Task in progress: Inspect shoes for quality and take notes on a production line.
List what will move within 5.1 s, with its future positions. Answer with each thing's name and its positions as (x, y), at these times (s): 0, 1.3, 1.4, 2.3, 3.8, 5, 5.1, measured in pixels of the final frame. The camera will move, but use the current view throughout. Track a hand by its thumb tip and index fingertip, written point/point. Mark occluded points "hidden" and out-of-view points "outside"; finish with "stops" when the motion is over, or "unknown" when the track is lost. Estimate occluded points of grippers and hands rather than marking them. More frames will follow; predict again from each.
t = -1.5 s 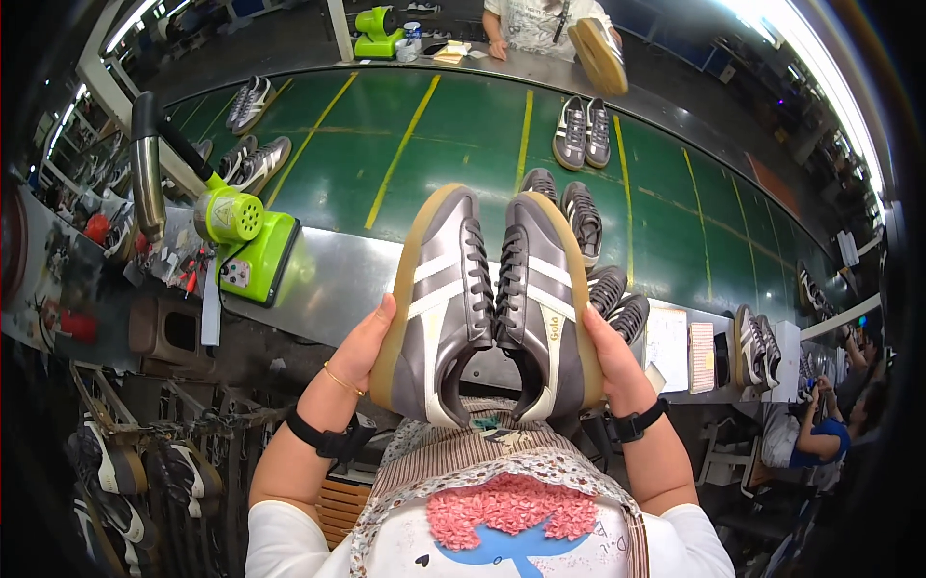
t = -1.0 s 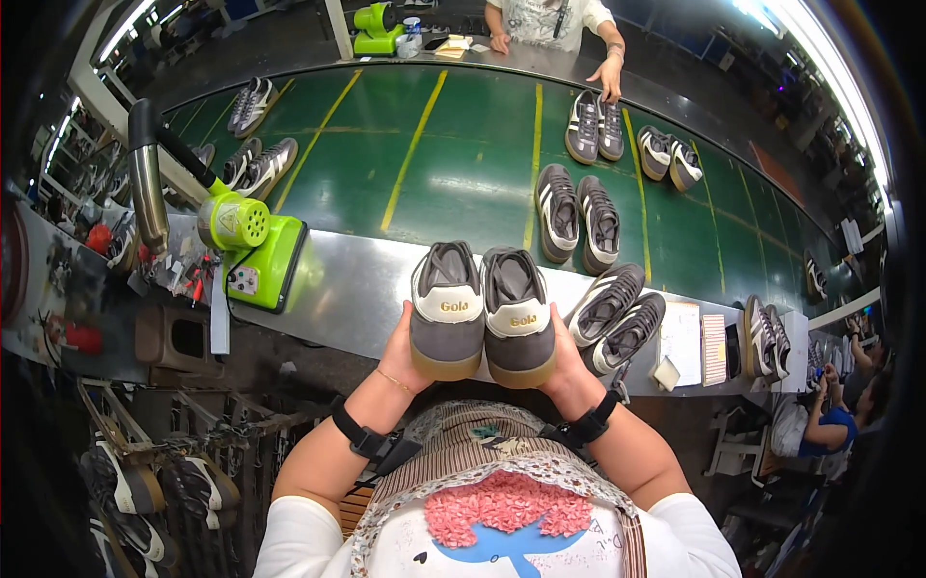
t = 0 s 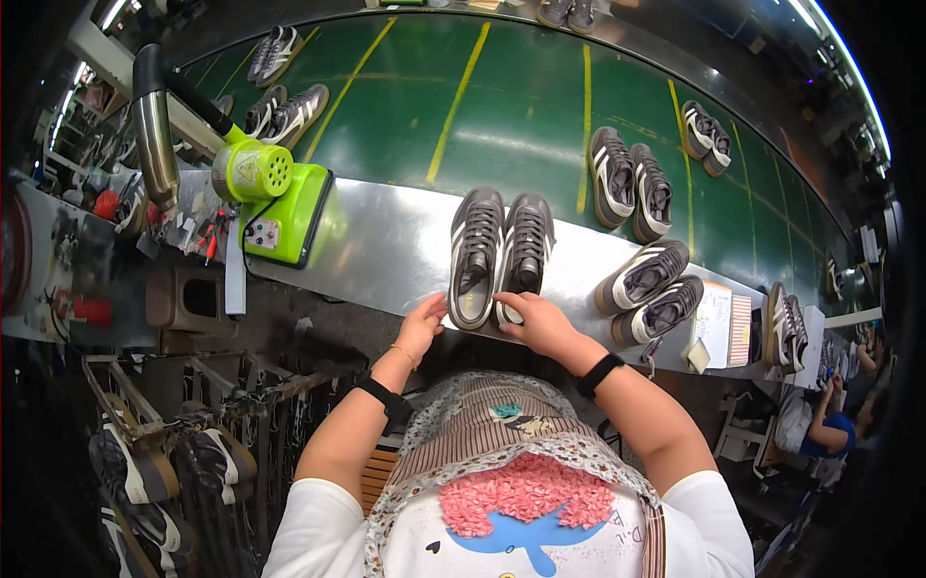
grey sneaker with white stripes: (476, 256) (777, 228) (779, 207) (785, 199) stops
grey sneaker with white stripes: (525, 257) (805, 247) (804, 227) stops
grey sneaker with white stripes: (641, 277) (635, 264) (640, 263) (443, 209) (430, 237) stops
grey sneaker with white stripes: (658, 311) (654, 301) (658, 301) (493, 235) stops
grey sneaker with white stripes: (611, 176) (611, 176) (611, 176) (608, 185) (452, 267) (544, 265) (544, 266)
grey sneaker with white stripes: (650, 192) (650, 192) (650, 192) (630, 198) (498, 271) (597, 284) (597, 285)
left hand: (438, 318)/(443, 296) (583, 338)/(599, 307) (582, 340)/(598, 309) (417, 330)/(402, 306) (437, 287)/(421, 259) (522, 301)/(538, 299) (524, 301)/(540, 300)
right hand: (503, 328)/(502, 302) (726, 274)/(734, 244) (745, 245)/(754, 223) (594, 237)/(596, 220) (634, 332)/(646, 319) (602, 319)/(591, 305) (603, 319)/(591, 306)

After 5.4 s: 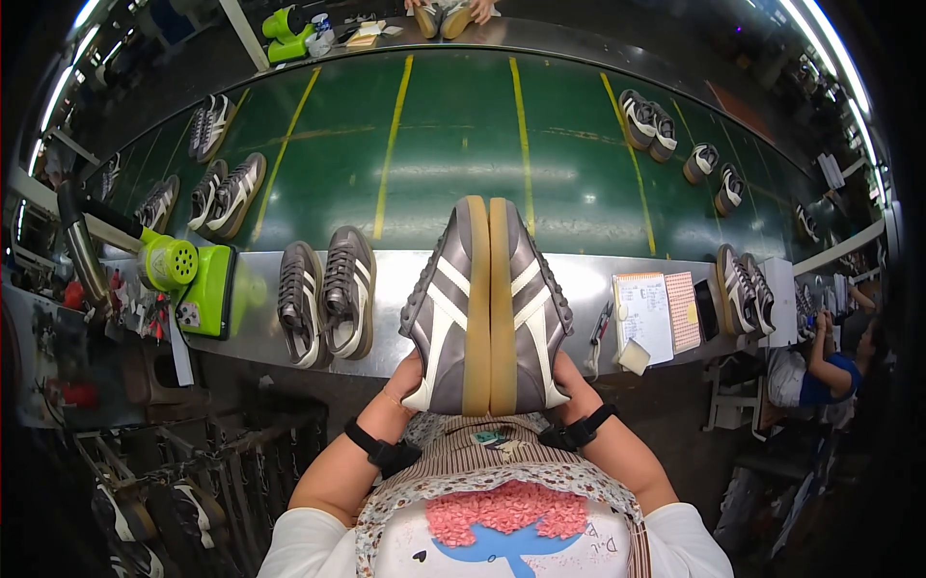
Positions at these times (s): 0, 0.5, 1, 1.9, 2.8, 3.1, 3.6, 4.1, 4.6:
grey sneaker with white stripes: (527, 306) (523, 290) (276, 336) (161, 330) (550, 296) (535, 308) (524, 316) (536, 303) (528, 299)
left hand: (439, 348)/(451, 334) (435, 338)/(416, 295) (270, 404)/(261, 367) (156, 348)/(153, 342) (441, 346)/(419, 312) (446, 351)/(446, 318) (421, 323)/(417, 306) (416, 295)/(449, 295) (440, 299)/(459, 291)
right hand: (525, 343)/(513, 330) (519, 319)/(496, 317) (441, 361)/(430, 311) (473, 365)/(463, 332) (548, 343)/(576, 293) (537, 364)/(555, 316) (552, 326)/(548, 316) (564, 294)/(527, 296) unknown

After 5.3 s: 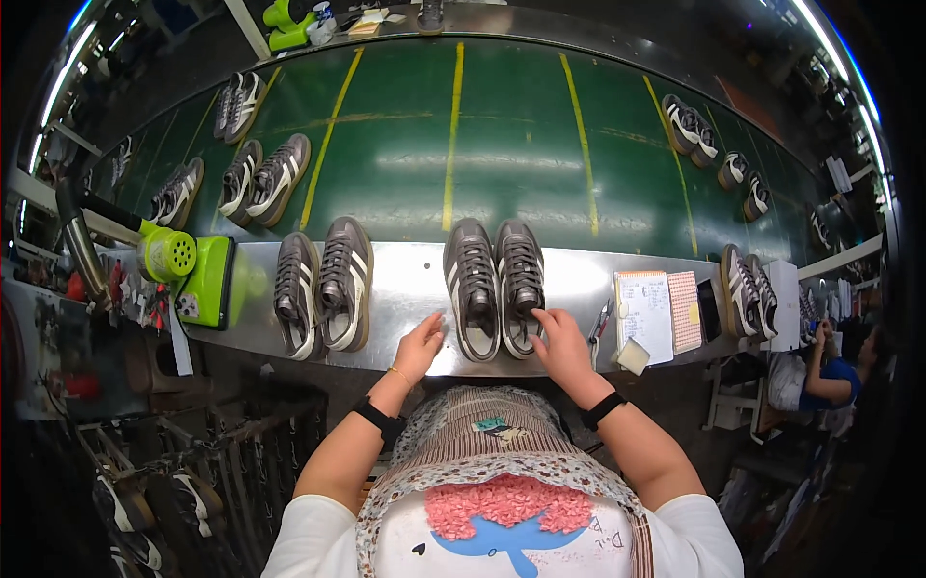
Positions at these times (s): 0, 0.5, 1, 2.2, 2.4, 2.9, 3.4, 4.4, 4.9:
grey sneaker with white stripes: (298, 295) (304, 297) (374, 305) (450, 299) (455, 315) (448, 319) (443, 310) (435, 297) (432, 298)
grey sneaker with white stripes: (346, 283) (352, 285) (417, 288) (528, 304) (511, 316) (512, 321) (532, 317) (506, 302) (504, 285)
grey sneaker with white stripes: (473, 288) (530, 244) (645, 150) stops
grey sneaker with white stripes: (521, 286) (569, 234) (676, 165) stops
left hand: (435, 335)/(435, 314) (301, 329)/(281, 306) (380, 339)/(358, 305) (435, 353)/(440, 307) (443, 357)/(440, 319) (430, 331)/(428, 312) (424, 303)/(453, 300) (418, 296)/(444, 290) (439, 330)/(457, 319)
right hand: (531, 343)/(536, 313) (572, 314)/(575, 292) (494, 302)/(499, 254) (539, 347)/(532, 325) (523, 366)/(535, 328) (533, 344)/(541, 327) (563, 313)/(531, 311) (542, 299)/(506, 293) (540, 281)/(516, 272)

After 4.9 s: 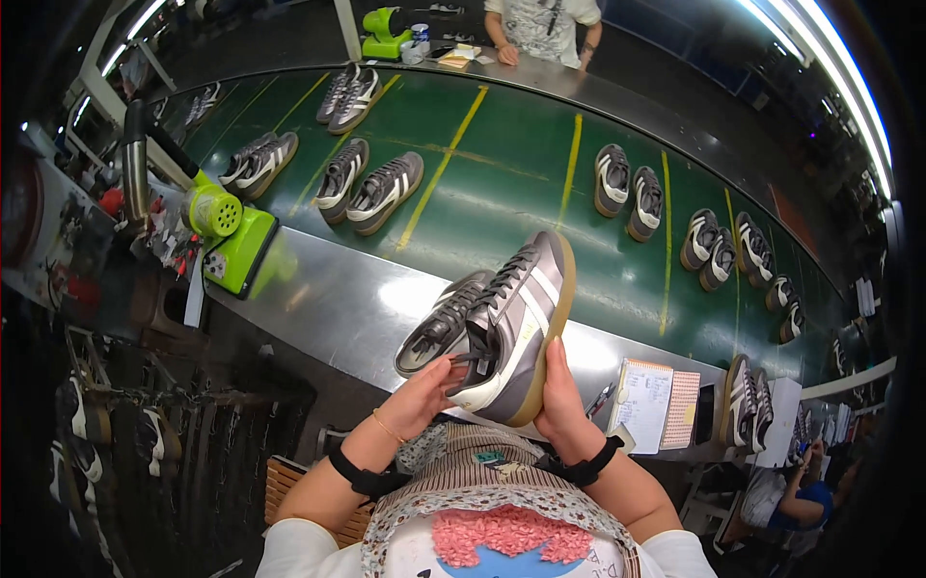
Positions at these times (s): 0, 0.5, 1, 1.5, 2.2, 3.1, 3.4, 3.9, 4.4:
grey sneaker with white stripes: (441, 321) (441, 321) (441, 321) (441, 321) (441, 321) (441, 321) (441, 321) (461, 321) (496, 284)
grey sneaker with white stripes: (518, 329) (213, 326) (154, 275) (155, 277) (147, 277) (180, 271) (259, 233) (550, 306) (588, 296)
left hand: (443, 360)/(463, 356) (300, 375)/(316, 355) (179, 298)/(188, 278) (202, 311)/(190, 293) (181, 311)/(144, 299) (223, 335)/(194, 303) (346, 351)/(343, 309) (424, 345)/(436, 327) (431, 332)/(443, 291)
right hand: (552, 341)/(532, 328) (454, 342)/(455, 324) (386, 356)/(389, 338) (378, 358)/(384, 342) (386, 357)/(390, 344) (366, 378)/(377, 357) (377, 359)/(420, 308) (526, 401)/(578, 365) (545, 394)/(597, 361)

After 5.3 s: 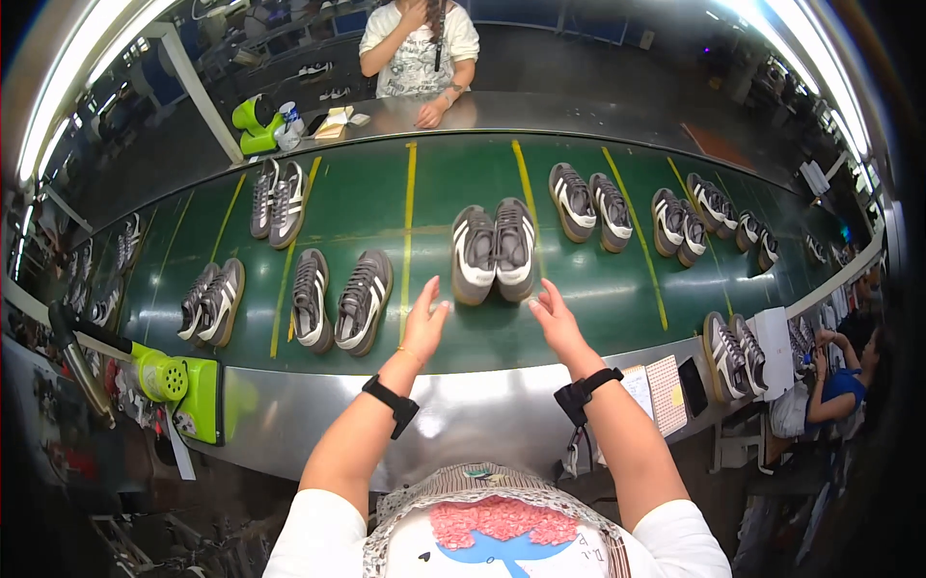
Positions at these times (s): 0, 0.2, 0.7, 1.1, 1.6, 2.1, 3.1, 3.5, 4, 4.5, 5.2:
grey sneaker with white stripes: (473, 254) (447, 274) stops
grey sneaker with white stripes: (514, 249) (500, 266) stops
grey sneaker with white stripes: (311, 298) (311, 298) (337, 319) (392, 406) (393, 408) (400, 402) (399, 447) (403, 481) (415, 474) (372, 474) (390, 482)
grey sneaker with white stripes: (363, 301) (372, 297) (384, 319) (465, 406) (489, 396) (483, 391) (484, 399) stops
left hand: (445, 321)/(433, 294) (412, 349)/(394, 318) (398, 371)/(382, 359) (421, 454)/(405, 438) (399, 432)/(410, 420) (415, 424)/(428, 412) (418, 424)/(430, 394) (434, 422)/(447, 400) (436, 437)/(444, 413) (409, 432)/(418, 410) (410, 411)/(414, 401)
right hand: (528, 319)/(539, 297) (521, 397)/(526, 378) (532, 451)/(535, 440) (468, 448)/(495, 409) (505, 419)/(498, 406) (497, 417)/(491, 402) (438, 492)/(447, 480) (446, 504)/(462, 488) (457, 440)/(458, 411) (422, 467)/(424, 460) (465, 479)/(460, 460)

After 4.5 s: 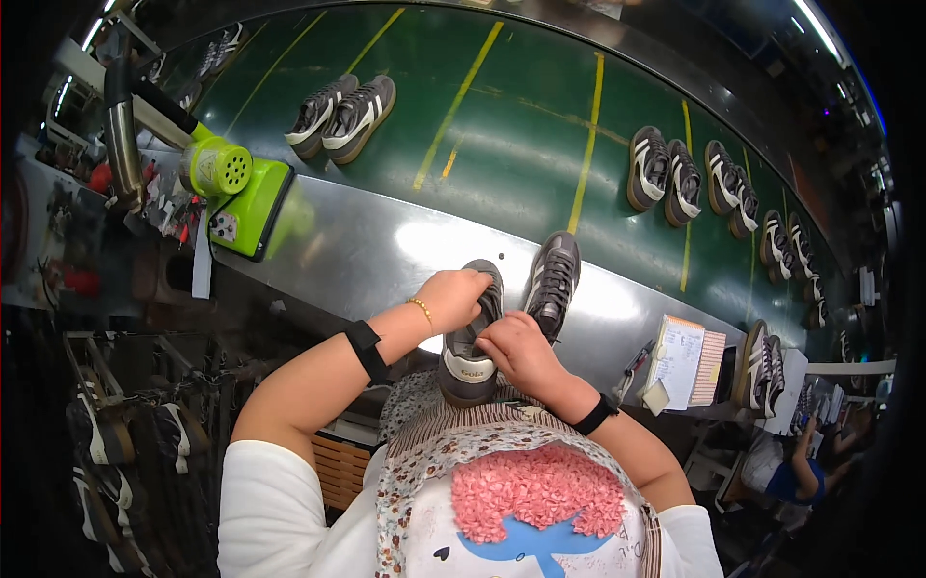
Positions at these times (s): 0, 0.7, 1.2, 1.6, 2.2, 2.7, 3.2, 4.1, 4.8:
grey sneaker with white stripes: (472, 335) (496, 347) (475, 277) (475, 277) (475, 277) (475, 277) (447, 271) (492, 298) (499, 292)
grey sneaker with white stripes: (550, 288) (550, 288) (548, 307) (520, 359) (523, 370) (517, 354) (550, 273) (544, 299) (551, 308)
left hand: (470, 305)/(485, 286) (481, 284)/(489, 275) (539, 321)/(551, 293) (514, 315)/(524, 312) (517, 324)/(525, 318) (516, 342)/(503, 336) (461, 305)/(430, 271) (471, 349)/(481, 320) (451, 264)/(456, 251)
right hand: (484, 344)/(487, 337) (521, 368)/(523, 347) (525, 378)/(526, 365) (512, 399)/(520, 372) (508, 426)/(516, 401) (493, 396)/(524, 393) (516, 324)/(541, 333) (509, 340)/(571, 318) (526, 349)/(576, 332)

